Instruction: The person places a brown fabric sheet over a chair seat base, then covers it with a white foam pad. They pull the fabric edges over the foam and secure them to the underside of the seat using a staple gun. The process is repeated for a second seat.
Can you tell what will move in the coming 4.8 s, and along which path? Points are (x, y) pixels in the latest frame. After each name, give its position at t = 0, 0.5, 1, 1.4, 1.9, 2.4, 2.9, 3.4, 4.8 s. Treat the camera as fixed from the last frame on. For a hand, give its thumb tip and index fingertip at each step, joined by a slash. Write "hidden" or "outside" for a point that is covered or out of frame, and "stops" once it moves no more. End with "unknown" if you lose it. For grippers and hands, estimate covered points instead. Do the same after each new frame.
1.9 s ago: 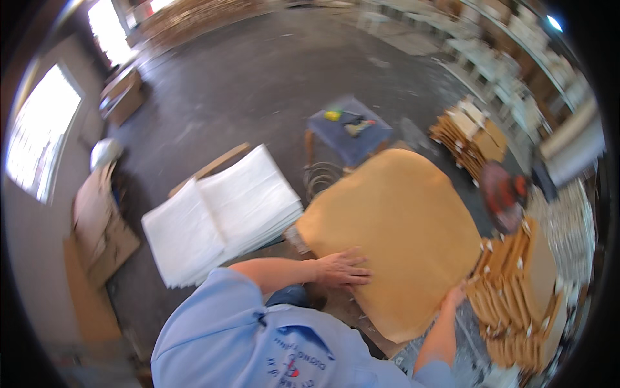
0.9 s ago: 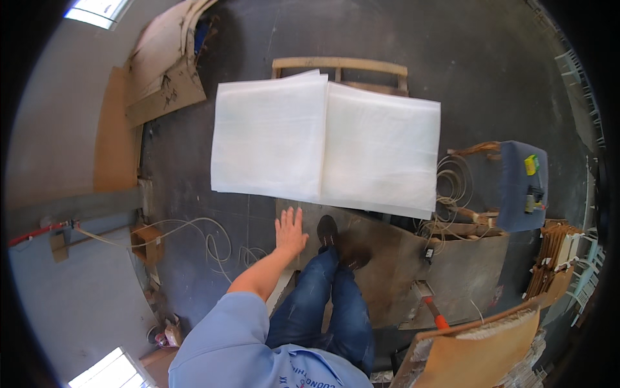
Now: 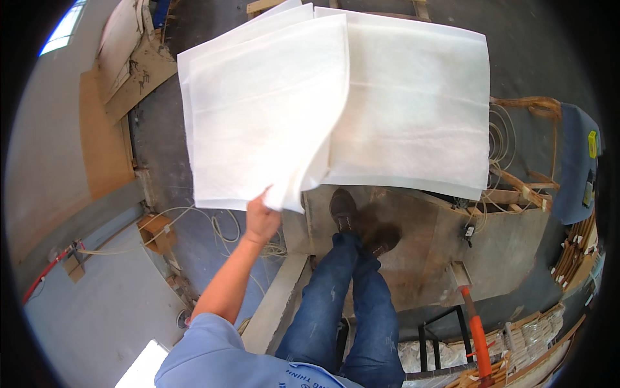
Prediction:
white foam pad: (263, 116) (282, 120) (259, 127) (187, 64) hidden hidden hidden hidden outside
left hand: (278, 196)/(281, 178) (309, 180)/(313, 153) (234, 190)/(235, 140) (191, 86)/(189, 45) unknown
right hand: outside (444, 386)/(450, 387) outside outside outside outside unknown

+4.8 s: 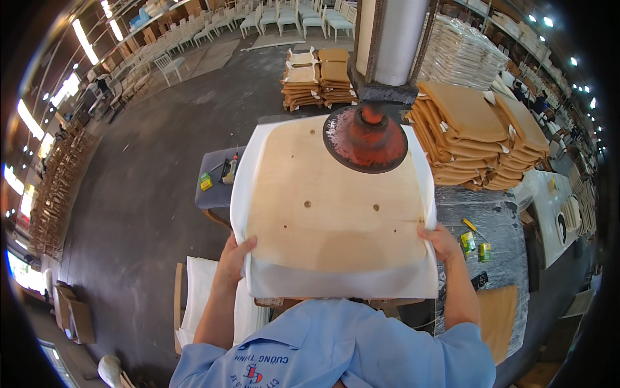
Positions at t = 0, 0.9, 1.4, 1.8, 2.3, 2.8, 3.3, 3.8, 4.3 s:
white foam pad: (334, 281) (332, 287) (331, 292) (340, 294) (275, 178) (324, 294) (343, 292) (331, 294) (331, 291)
plywood seat base: (337, 199) (345, 221) stops
left hand: (255, 237)/(255, 222) (276, 254)/(268, 234) (275, 255)/(270, 239) (282, 259)/(267, 242) (278, 257)/(268, 252) (247, 254)/(250, 252) (261, 219)/(259, 218) (263, 219)/(263, 219) (264, 217)/(262, 223)
right hand: (417, 227)/(412, 219) (405, 247)/(402, 241) (401, 248)/(408, 243) (407, 252)/(419, 246) (410, 254)/(422, 248) (430, 250)/(421, 254) (408, 220)/(410, 218) (414, 222)/(416, 223) (412, 220)/(413, 221)

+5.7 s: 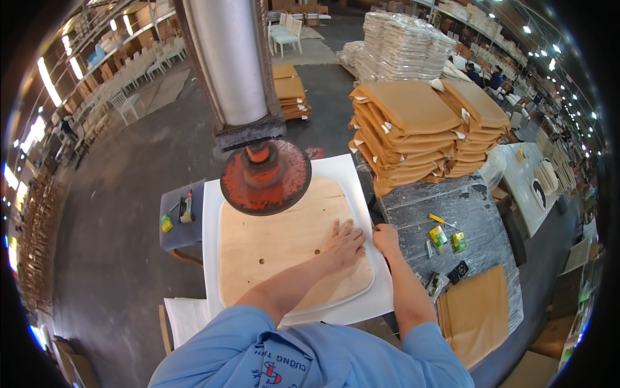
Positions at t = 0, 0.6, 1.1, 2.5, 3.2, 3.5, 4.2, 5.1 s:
white foam pad: (349, 308) (308, 318) (310, 319) (286, 322) (280, 310) (287, 307) (287, 304) (300, 300)
left hand: (364, 249)/(363, 240) (203, 279)/(208, 277) (222, 296)/(226, 299) (224, 251)/(218, 239) (252, 247)/(243, 230) (261, 271)/(251, 248) (256, 261)/(251, 244) (251, 243)/(252, 241)
right hand: (373, 228)/(373, 229) (374, 248)/(376, 251) (378, 251)/(378, 254) (349, 232)/(354, 214) (326, 247)/(334, 228) (316, 260)/(315, 242) (314, 246)/(313, 234) (331, 236)/(329, 229)

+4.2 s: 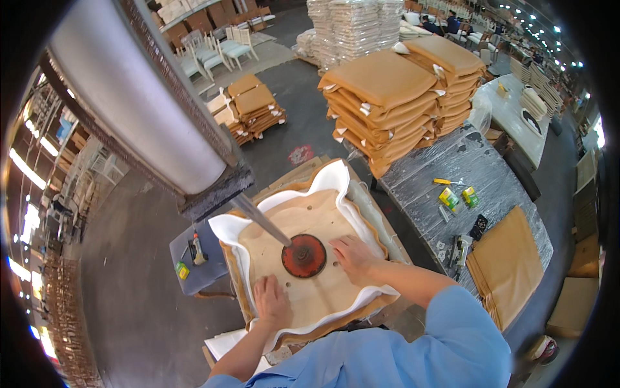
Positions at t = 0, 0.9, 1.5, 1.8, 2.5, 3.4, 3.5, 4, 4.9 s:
brown fabric sheet: (344, 320) (344, 320) (349, 334) (351, 328) (364, 329) (342, 339) (342, 343) (347, 351) (338, 344)
white foam pad: (325, 318) (336, 310) (336, 310) (336, 310) (335, 313) (355, 307) (359, 306) (359, 302) (360, 297)
left hand: (282, 284)/(273, 269) (272, 268)/(272, 265) (370, 337)/(377, 329) (389, 302)/(400, 303) (383, 285)/(395, 295) (305, 347)/(310, 348) (312, 347)/(318, 358) (326, 340)/(334, 352) (322, 342)/(326, 347)
right hand: (335, 253)/(331, 242) (350, 238)/(345, 232) (405, 283)/(408, 271) (402, 288)/(401, 288) (396, 280)/(405, 291) (353, 337)/(352, 338) (319, 354)/(321, 361) (327, 338)/(326, 345) (338, 343)/(336, 346)

